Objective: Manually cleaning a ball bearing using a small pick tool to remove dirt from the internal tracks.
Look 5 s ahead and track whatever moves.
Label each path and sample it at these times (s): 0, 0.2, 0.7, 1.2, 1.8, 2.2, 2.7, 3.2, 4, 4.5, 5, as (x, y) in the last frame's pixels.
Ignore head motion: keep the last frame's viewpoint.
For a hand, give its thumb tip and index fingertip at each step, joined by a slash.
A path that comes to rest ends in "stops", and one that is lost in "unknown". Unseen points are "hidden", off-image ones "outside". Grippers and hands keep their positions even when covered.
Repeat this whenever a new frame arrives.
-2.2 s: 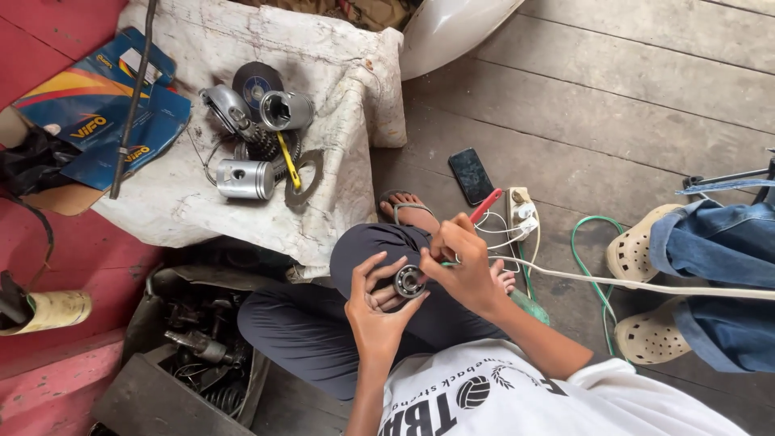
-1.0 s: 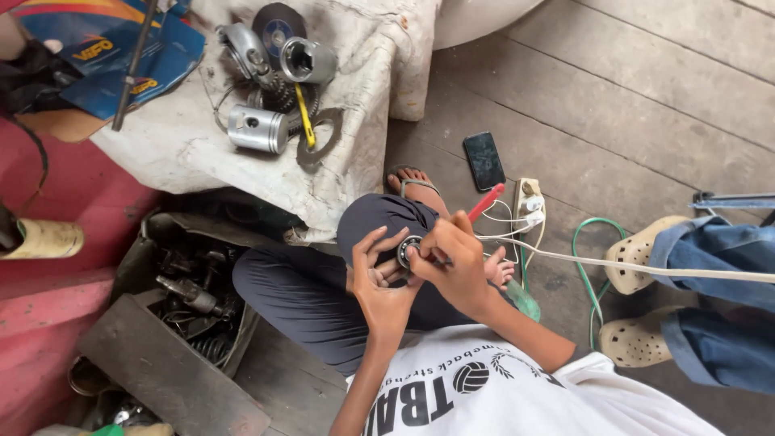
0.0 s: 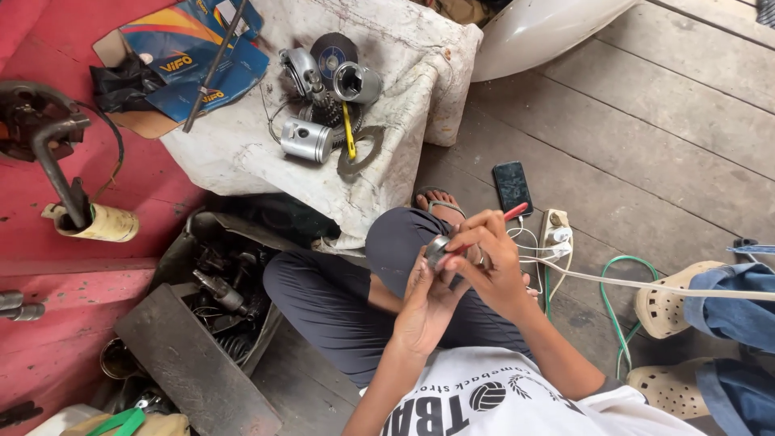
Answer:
red-handled cleaning tool: (487, 226) (497, 225) (497, 239) (508, 230) (506, 224) (506, 218) (511, 222) (506, 229) (500, 231) (507, 208) (508, 202)
left hand: (423, 262)/(436, 255) (430, 265)/(429, 255) (429, 263)/(428, 254) (441, 258)/(444, 256) (427, 262)/(437, 238) (432, 259)/(438, 243) (429, 261)/(440, 241) (442, 267)/(442, 251) (441, 274)/(410, 227) (454, 269)/(443, 238) (443, 266)/(437, 235)
right hand: (444, 262)/(446, 247) (443, 249)/(447, 237) (446, 258)/(452, 247) (455, 239)/(464, 230) (444, 249)/(456, 236) (448, 242)/(454, 229) (442, 257)/(452, 242) (450, 260)/(457, 248) (440, 286)/(448, 269) (459, 225)/(475, 198) (438, 234)/(452, 222)

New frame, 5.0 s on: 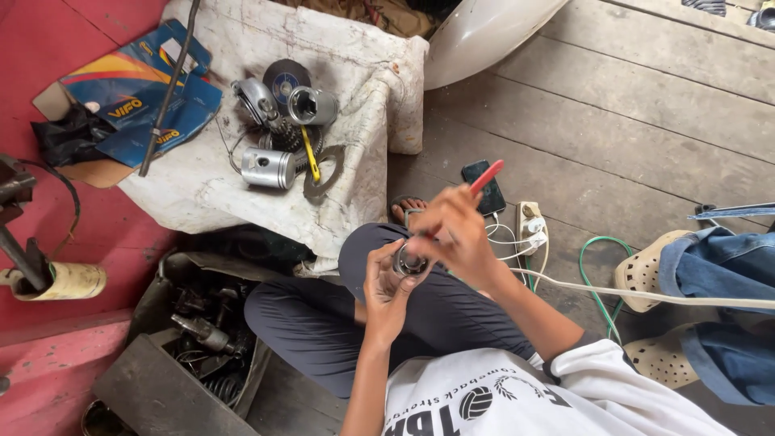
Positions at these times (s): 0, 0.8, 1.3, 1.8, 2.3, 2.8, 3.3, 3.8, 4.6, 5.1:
steel ball bearing: (411, 259) (417, 265) (410, 260) (414, 261) (414, 261) (419, 261) (411, 255) (416, 254) (428, 262) (429, 259)
red-handled cleaning tool: (461, 202) (464, 206) (458, 214) (466, 220) (471, 220) (474, 204) (473, 209) (462, 219) (478, 217) (483, 203)
left hand: (415, 272)/(406, 243) (422, 279)/(409, 250) (418, 275)/(405, 248) (423, 274)/(408, 248) (421, 277)/(409, 246) (424, 274)/(411, 241) (414, 269)/(398, 238) (437, 268)/(407, 254) (445, 280)/(410, 262) (445, 276)/(412, 261)
right hand: (400, 242)/(413, 228) (415, 251)/(424, 209) (413, 273)/(417, 236) (411, 277)/(418, 246) (413, 263)/(425, 247) (426, 233)/(439, 208) (426, 244)/(442, 223) (419, 267)/(429, 241) (432, 270)/(447, 244) (437, 235)/(458, 222)

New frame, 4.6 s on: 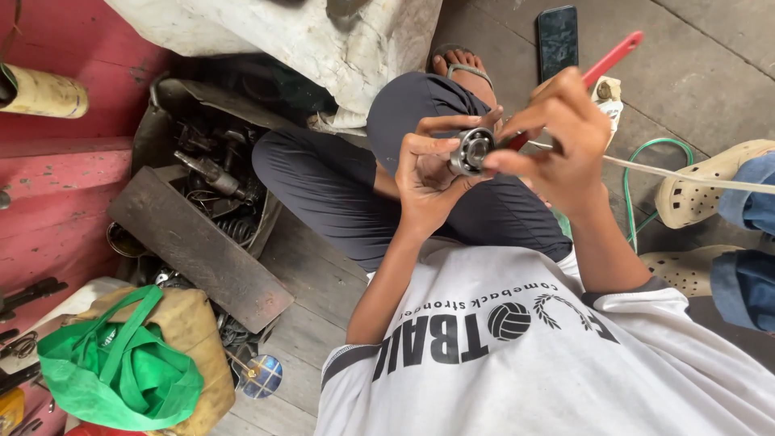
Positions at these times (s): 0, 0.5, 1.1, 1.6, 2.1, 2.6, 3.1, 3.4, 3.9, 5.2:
steel ball bearing: (473, 151) (474, 148) (480, 154) (483, 157) (483, 156) (476, 156) (475, 157) (469, 154) (482, 175) (441, 194)
red-handled cleaning tool: (559, 98) (571, 79) (572, 78) (582, 76) (583, 71) (561, 62) (572, 57) (565, 68) (581, 79) (529, 133)
left hand: (487, 178)/(451, 148) (488, 173)/(453, 148) (492, 182)/(458, 149) (495, 186)/(463, 155) (487, 186)/(473, 131) (458, 166)/(482, 124) (448, 160)/(485, 119) (441, 151)/(477, 112) (461, 173)/(497, 147) (450, 215)/(427, 208)
right hand: (477, 163)/(504, 131) (493, 118)/(524, 105) (505, 112)/(528, 116) (510, 111)/(537, 118) (502, 102)/(531, 110) (482, 102)/(510, 105) (489, 85)/(514, 103) (486, 92)/(514, 108) (498, 98)/(518, 118) (466, 167)/(488, 174)

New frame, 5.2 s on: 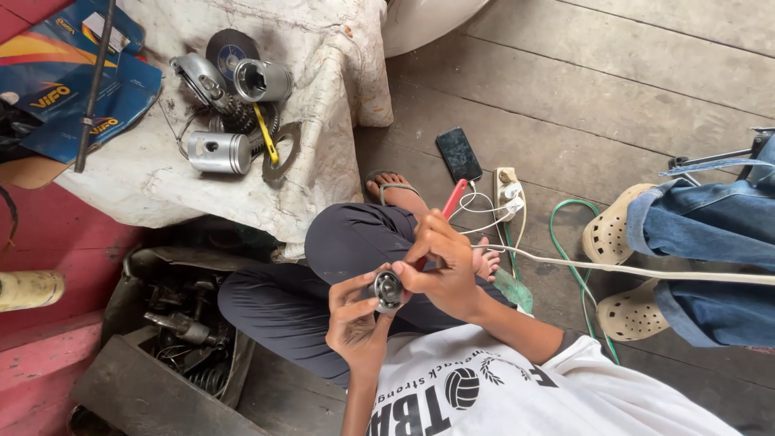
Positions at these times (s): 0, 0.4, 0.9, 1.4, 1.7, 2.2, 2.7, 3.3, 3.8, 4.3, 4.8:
steel ball bearing: (386, 289) (380, 296) (375, 306) (382, 294) (374, 293) (389, 299) (399, 284) (387, 294) (404, 299) (392, 298) (395, 302)
red-handled cleaning tool: (436, 230) (430, 229) (428, 238) (438, 225) (437, 231) (437, 230) (469, 221) (458, 225) (460, 223) (436, 238) (430, 242)
left hand: (400, 305)/(374, 305) (397, 303)/(366, 312) (390, 306)/(364, 316) (398, 303)/(372, 304) (389, 301)/(364, 297) (404, 310)/(380, 287) (404, 297)/(384, 260) (398, 309)/(372, 278) (417, 321)/(398, 286) (406, 316)/(384, 283) (408, 317)/(392, 284)
right hand: (395, 266)/(414, 268) (392, 262)/(409, 264) (388, 277)/(406, 280) (394, 253)/(412, 258) (392, 262)/(412, 269) (401, 256)/(419, 261) (415, 252)/(432, 257) (404, 261)/(423, 266) (411, 256)/(427, 263) (392, 285)/(413, 289) (387, 282)/(409, 294)

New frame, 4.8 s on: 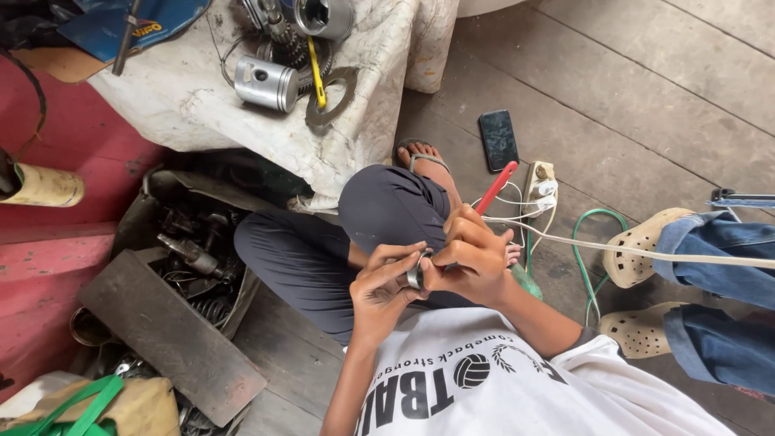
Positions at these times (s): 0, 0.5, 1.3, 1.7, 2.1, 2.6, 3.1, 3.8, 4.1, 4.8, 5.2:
steel ball bearing: (418, 271) (418, 279) (421, 272) (424, 273) (399, 258) (404, 257) (410, 252) (422, 251) (416, 245) (418, 244) (415, 239)
red-handled cleaning tool: (472, 216) (474, 217) (487, 206) (491, 211) (475, 208) (470, 206) (475, 199) (475, 185) (473, 200) (465, 201) (472, 186)
left hand: (428, 288)/(418, 252) (424, 295)/(414, 251) (415, 288)/(414, 243) (417, 290)/(419, 243) (388, 276)/(389, 226) (389, 270)/(396, 223) (397, 264)/(402, 223) (421, 263)/(417, 226) (418, 262)/(412, 225) (429, 266)/(417, 232) (425, 261)/(413, 230)
right hand: (420, 249)/(438, 265) (420, 248)/(440, 261) (429, 226)/(446, 245) (436, 234)/(453, 249) (418, 225)/(436, 245) (420, 226)/(437, 245) (426, 218)/(446, 237) (431, 202)/(444, 220) (433, 228)/(452, 232) (430, 236)/(443, 241) (433, 199)/(448, 210)

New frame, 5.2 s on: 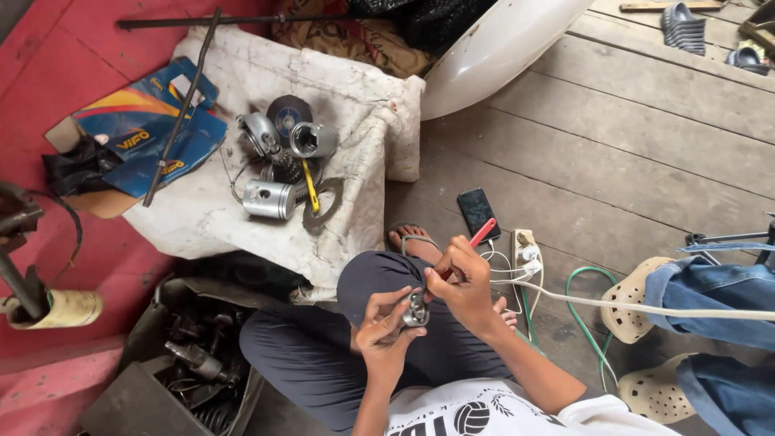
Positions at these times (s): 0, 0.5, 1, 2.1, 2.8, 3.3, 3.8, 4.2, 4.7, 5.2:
steel ball bearing: (415, 310) (417, 322) (424, 326) (421, 324) (406, 316) (395, 319) (397, 322) (402, 325) (399, 324) (396, 314)
red-handled cleaning tool: (458, 258) (460, 266) (468, 264) (469, 268) (449, 270) (433, 277) (440, 279) (439, 271) (445, 271) (434, 271)
left hand: (427, 330)/(412, 302) (425, 338)/(415, 316) (433, 347)/(415, 318) (431, 348)/(415, 317) (422, 338)/(373, 281) (409, 341)/(387, 304) (410, 336)/(393, 305) (416, 337)/(398, 305) (414, 335)/(396, 305) (409, 325)/(390, 297)
right hand: (426, 273)/(440, 281) (429, 285)/(444, 291) (432, 278)/(444, 297) (432, 291)/(449, 298) (414, 304)/(434, 308) (400, 312)/(417, 314) (403, 289)/(418, 304) (403, 279)/(418, 297) (406, 272)/(421, 293) (401, 275)/(412, 294)

